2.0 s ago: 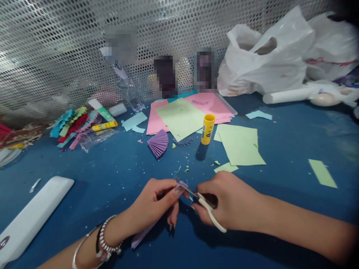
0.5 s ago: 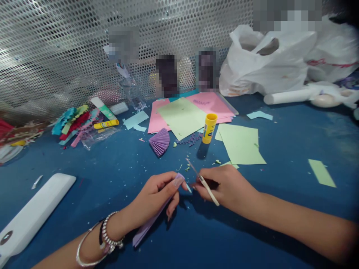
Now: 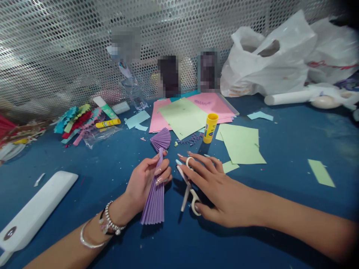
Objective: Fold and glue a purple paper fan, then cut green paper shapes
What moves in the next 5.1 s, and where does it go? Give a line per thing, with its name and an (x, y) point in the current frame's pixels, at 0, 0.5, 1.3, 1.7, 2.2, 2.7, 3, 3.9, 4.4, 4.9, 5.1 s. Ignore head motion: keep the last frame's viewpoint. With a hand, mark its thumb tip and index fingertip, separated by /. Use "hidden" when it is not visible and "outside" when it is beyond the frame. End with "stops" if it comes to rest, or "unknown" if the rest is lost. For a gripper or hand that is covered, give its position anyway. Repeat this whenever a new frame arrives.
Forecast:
purple pleated paper strip: (155, 191) (175, 187) (191, 207) (184, 189) (181, 198) (185, 209) (192, 218) (189, 187) (186, 188) (195, 194) (196, 190)
white-handled scissors: (188, 187) (191, 170) stops
left hand: (162, 160)/(165, 157) (172, 168)/(174, 153) (177, 178)/(184, 168) (182, 175)/(198, 175) (189, 185)/(198, 184) (192, 190)/(197, 183) (198, 202)/(205, 197) (195, 203)/(197, 198) (183, 171)/(191, 166) (193, 198)/(197, 209) (192, 199)/(195, 213)
right hand: (199, 202)/(181, 169) (201, 182)/(188, 172) (206, 224)/(194, 221) (194, 226)/(178, 221) (190, 238)/(178, 230) (197, 250)/(189, 240) (205, 267)/(197, 255) (201, 193)/(193, 184) (200, 201)/(199, 204) (204, 212)/(202, 208) (203, 204)/(201, 200)

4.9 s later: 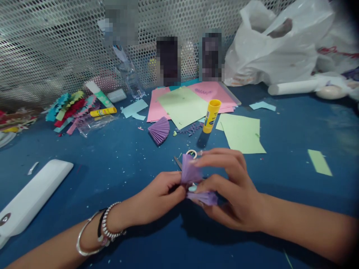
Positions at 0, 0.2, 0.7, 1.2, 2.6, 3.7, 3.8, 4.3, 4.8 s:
purple pleated paper strip: (194, 182) (194, 178) (192, 180) (198, 187) (195, 176) (192, 168) (192, 167) (193, 169) (193, 170)
left hand: (191, 185)/(194, 196) (190, 186)/(192, 199) (185, 191)/(192, 199) (188, 185)/(195, 174) (186, 176)/(197, 173) (184, 173)/(194, 179) (184, 172)/(193, 181) (186, 175)/(188, 187) (186, 176)/(194, 178)
right hand: (202, 198)/(201, 194) (201, 191)/(199, 187) (194, 195)/(183, 159) (199, 193)/(191, 179) (196, 191)/(194, 172) (200, 173)/(195, 165) (200, 173)/(195, 165) (200, 172)/(196, 166) (202, 178)/(195, 167)

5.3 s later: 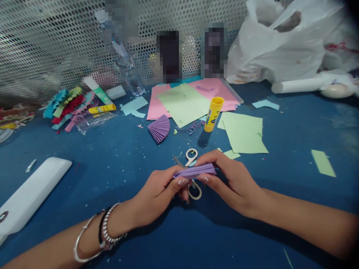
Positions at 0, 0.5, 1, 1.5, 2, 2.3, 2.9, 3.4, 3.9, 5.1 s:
purple pleated paper strip: (195, 171) (195, 171) (193, 171) (193, 169) (191, 176) (190, 177) (183, 161) (182, 165) (178, 168) (185, 201)
large yellow glue stick: (214, 113) (214, 113) (214, 113) (214, 113) (214, 113) (214, 113) (214, 113) (236, 115) (237, 111) (233, 164)
yellow glue stick cap: (209, 128) (209, 128) (209, 128) (209, 128) (209, 128) (209, 128) (209, 128) (221, 130) (224, 131) (231, 128)
left hand: (186, 178)/(192, 186) (185, 179)/(195, 186) (183, 178)/(180, 195) (185, 178)/(186, 188) (186, 182)/(188, 195) (187, 183)/(193, 192) (175, 159)/(181, 163) (173, 158)/(180, 166) (172, 159)/(180, 171) (190, 179)/(201, 202)
right hand: (202, 177)/(198, 169) (200, 175)/(198, 170) (200, 172)/(199, 173) (200, 168)/(196, 167) (200, 169)/(200, 173) (202, 169)/(200, 173) (224, 130)/(238, 111) (230, 113)/(227, 114) (237, 103)/(232, 104) (229, 199)/(210, 161)

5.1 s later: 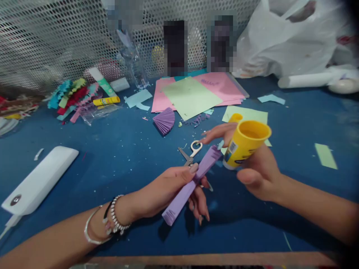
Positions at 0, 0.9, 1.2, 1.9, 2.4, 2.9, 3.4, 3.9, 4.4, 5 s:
purple pleated paper strip: (192, 185) (204, 192) (200, 202) (201, 200) (203, 199) (205, 197) (210, 192) (202, 201) (204, 198) (206, 198)
large yellow glue stick: (245, 144) (280, 196) (224, 184) (221, 182) (227, 176) (235, 168) (248, 146) (228, 189) (229, 185) (239, 174)
left hand: (197, 165)/(207, 187) (205, 203)/(211, 224) (208, 204)/(222, 232) (207, 205)/(226, 225) (208, 207)/(226, 227) (210, 208)/(226, 229) (209, 205)/(226, 228) (207, 206)/(218, 235) (209, 206)/(226, 226) (211, 209)/(228, 232)
right hand: (238, 178)/(219, 147) (268, 245)/(232, 184) (206, 201)/(210, 183) (212, 195)/(214, 186) (217, 187)/(221, 182) (221, 180)/(228, 173) (230, 157)/(237, 149) (216, 206)/(213, 191) (219, 198)/(218, 190) (234, 187)/(227, 183)

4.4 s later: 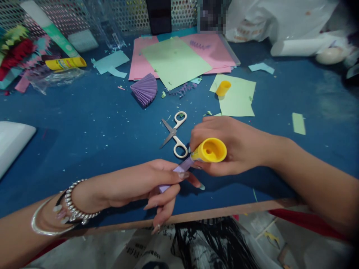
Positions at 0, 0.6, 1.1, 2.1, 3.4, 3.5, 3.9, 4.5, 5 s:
purple pleated paper strip: (183, 167) (185, 167) (187, 165) (194, 160) (194, 130) (187, 130) (168, 144) (163, 141) (177, 153)
large yellow glue stick: (208, 152) (219, 140) (226, 129) (268, 52) (237, 64) stops
left hand: (188, 173)/(203, 189) (189, 176)/(204, 193) (190, 175)/(204, 193) (189, 172)/(203, 191) (181, 156)/(191, 163) (179, 151)/(188, 160) (156, 125)/(182, 157) (154, 118)/(187, 140) (187, 159)/(190, 159)
right hand: (197, 164)/(197, 157) (214, 154)/(207, 150) (221, 145)/(212, 142) (246, 62)/(247, 67) unknown

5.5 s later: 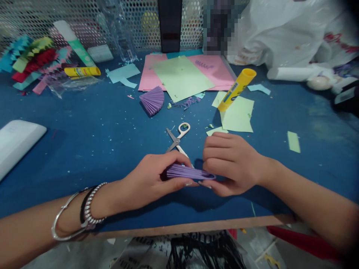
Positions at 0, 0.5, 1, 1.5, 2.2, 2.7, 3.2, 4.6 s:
purple pleated paper strip: (190, 173) (190, 168) (193, 167) (192, 167) (186, 171) (185, 179) (186, 164) (196, 146)
left hand: (195, 180)/(191, 171) (187, 175)/(190, 166) (185, 171)/(193, 167) (184, 170)/(192, 167) (186, 177)/(191, 173) (186, 181)/(196, 181) (185, 169)/(194, 165) (183, 158)/(184, 148)
right hand: (202, 183)/(210, 175) (200, 176)/(207, 171) (203, 173)/(215, 174) (200, 171)/(215, 174) (194, 183)/(209, 177) (195, 184)/(208, 184) (197, 172)/(209, 167) (198, 143)/(197, 139)

